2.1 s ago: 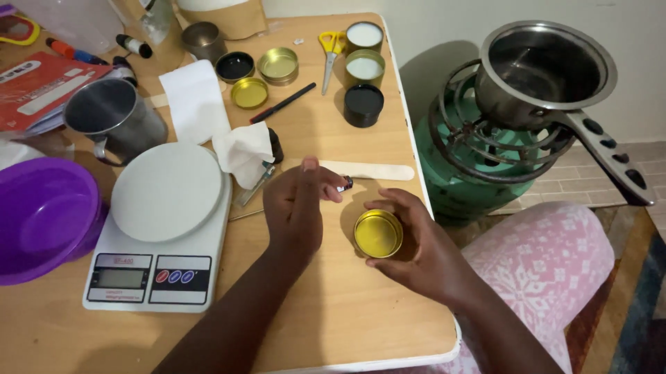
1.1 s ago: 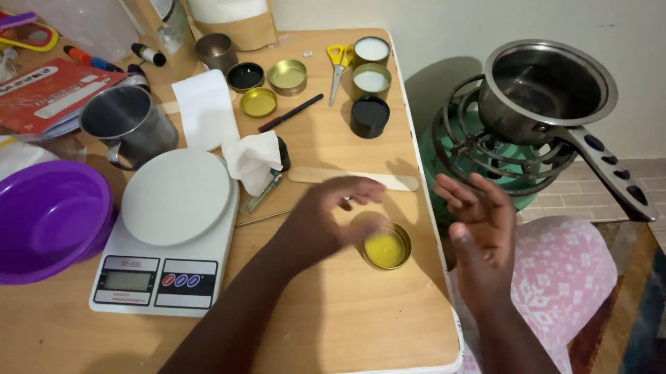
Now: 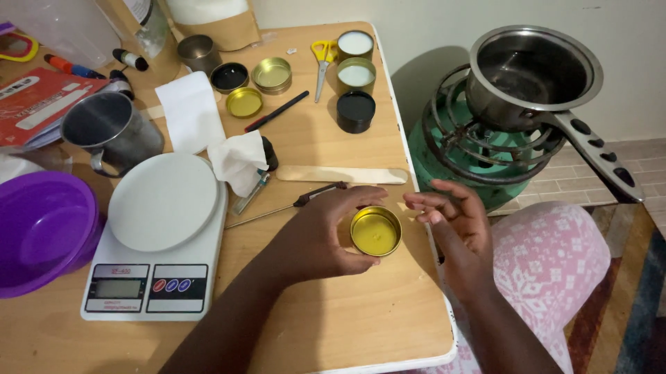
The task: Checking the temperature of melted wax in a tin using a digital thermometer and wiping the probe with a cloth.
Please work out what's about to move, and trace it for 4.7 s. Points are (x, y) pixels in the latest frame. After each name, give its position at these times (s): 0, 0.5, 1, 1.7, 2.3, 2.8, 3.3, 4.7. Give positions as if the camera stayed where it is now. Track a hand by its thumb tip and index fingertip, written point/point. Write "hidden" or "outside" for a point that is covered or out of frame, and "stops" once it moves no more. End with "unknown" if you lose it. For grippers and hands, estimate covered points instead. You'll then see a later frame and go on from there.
left hand: (368, 261)/(387, 197) (329, 171)/(330, 164) (314, 168)/(329, 183) (304, 164)/(328, 182) (301, 164)/(324, 191) (305, 165)/(329, 188) stops
right hand: (434, 213)/(437, 180) (373, 281)/(397, 192) (373, 266)/(403, 186) (472, 212)/(470, 176) (485, 197)/(468, 175) (363, 272)/(377, 201) (369, 268)/(392, 191) (516, 191)/(492, 180)

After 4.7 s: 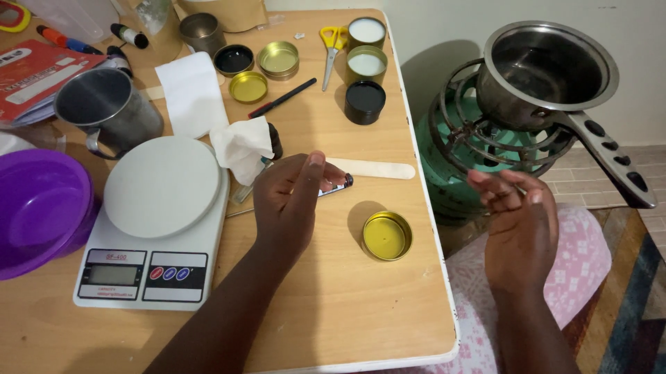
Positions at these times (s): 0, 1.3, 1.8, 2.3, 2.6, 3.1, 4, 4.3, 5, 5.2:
gold tin of melted wax: (386, 236) (392, 220) (387, 225) (377, 236) (377, 236) (377, 236) (418, 218) (405, 224) (393, 236) (393, 236)
right hand: (532, 191)/(507, 180) (381, 258)/(406, 188) (375, 261)/(400, 186) (617, 204)/(610, 181) (621, 197)/(588, 175) (462, 219)/(472, 182) (400, 263)/(439, 165) (391, 262)/(421, 180) (634, 204)/(604, 182) (601, 192)/(573, 175)

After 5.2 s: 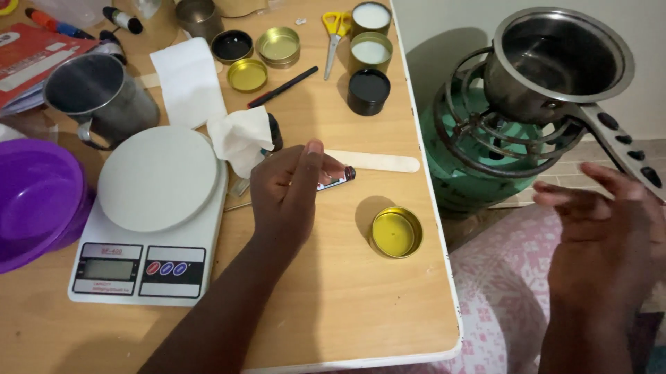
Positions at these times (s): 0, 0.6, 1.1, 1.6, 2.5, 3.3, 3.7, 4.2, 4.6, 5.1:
black digital probe thermometer: (327, 182) (319, 183) (325, 180) (330, 173) (587, 198) (480, 210) (475, 208) (477, 210) (475, 210) (480, 211)
left hand: (313, 146)/(341, 171) (340, 188)/(325, 189) (343, 179)/(340, 174) (345, 176)/(340, 164) (367, 184)/(369, 173) (384, 262)/(389, 213) stops
right hand: (616, 189)/(585, 170) (531, 198)/(500, 196) (507, 201)/(477, 204) (510, 207)/(492, 208) (582, 214)/(599, 181) (512, 186)/(509, 185) (501, 186)/(499, 183) (506, 189)/(502, 186) (503, 190)/(497, 187) (506, 193)/(505, 190)

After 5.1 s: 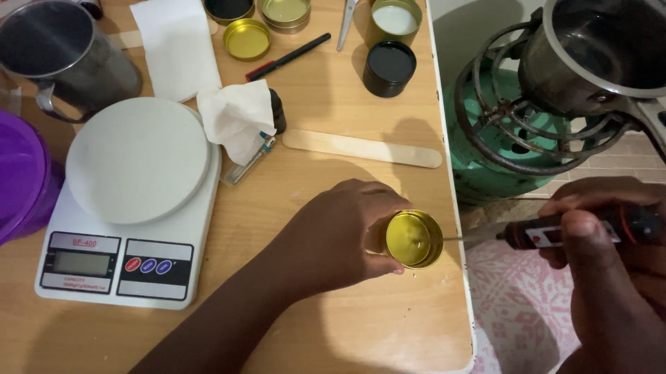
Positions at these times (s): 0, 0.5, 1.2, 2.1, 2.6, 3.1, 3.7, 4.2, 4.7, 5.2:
black digital probe thermometer: (535, 234) (531, 235) (539, 241) (538, 234) (531, 250) (535, 242) (540, 250) (528, 251) (525, 241) (520, 247)
right hand: (578, 216)/(570, 210) (572, 219)/(562, 213) (585, 223)/(575, 217) (588, 218)/(576, 210) (576, 236)/(557, 229) (581, 229)/(573, 222) (599, 238)/(585, 222) (565, 238)/(555, 227) (563, 234)/(560, 216) (553, 246)/(553, 228)

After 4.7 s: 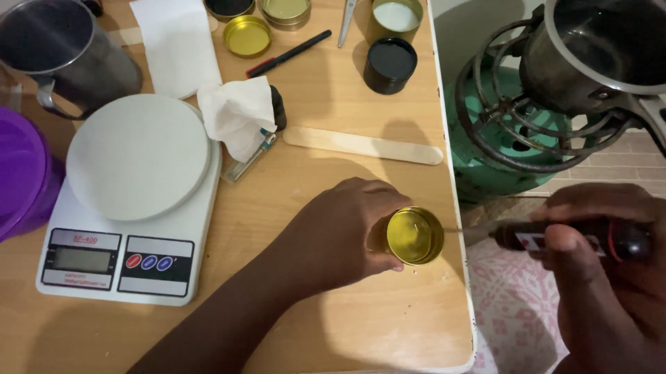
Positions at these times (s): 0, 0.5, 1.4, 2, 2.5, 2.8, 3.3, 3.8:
black digital probe thermometer: (526, 237) (520, 243) (526, 249) (528, 245) (555, 231) (557, 227) (523, 234) (522, 248)
right hand: (564, 229)/(561, 212) (553, 242)/(554, 224) (565, 234)/(556, 225) (568, 239)/(558, 224) (624, 207)/(581, 214) (636, 207)/(601, 206) (559, 217)/(559, 210) (558, 231)/(557, 223)

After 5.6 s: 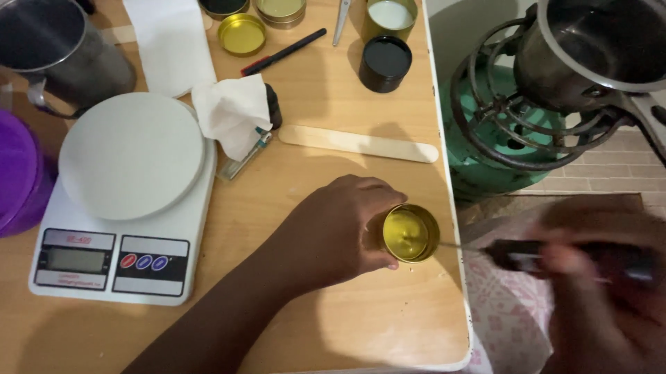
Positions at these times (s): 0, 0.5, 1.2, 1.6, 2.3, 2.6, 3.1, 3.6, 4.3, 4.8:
black digital probe thermometer: (526, 256) (521, 256) (512, 256) (514, 247) (510, 259) (512, 252) (511, 266) (508, 242) (509, 251) (521, 261)

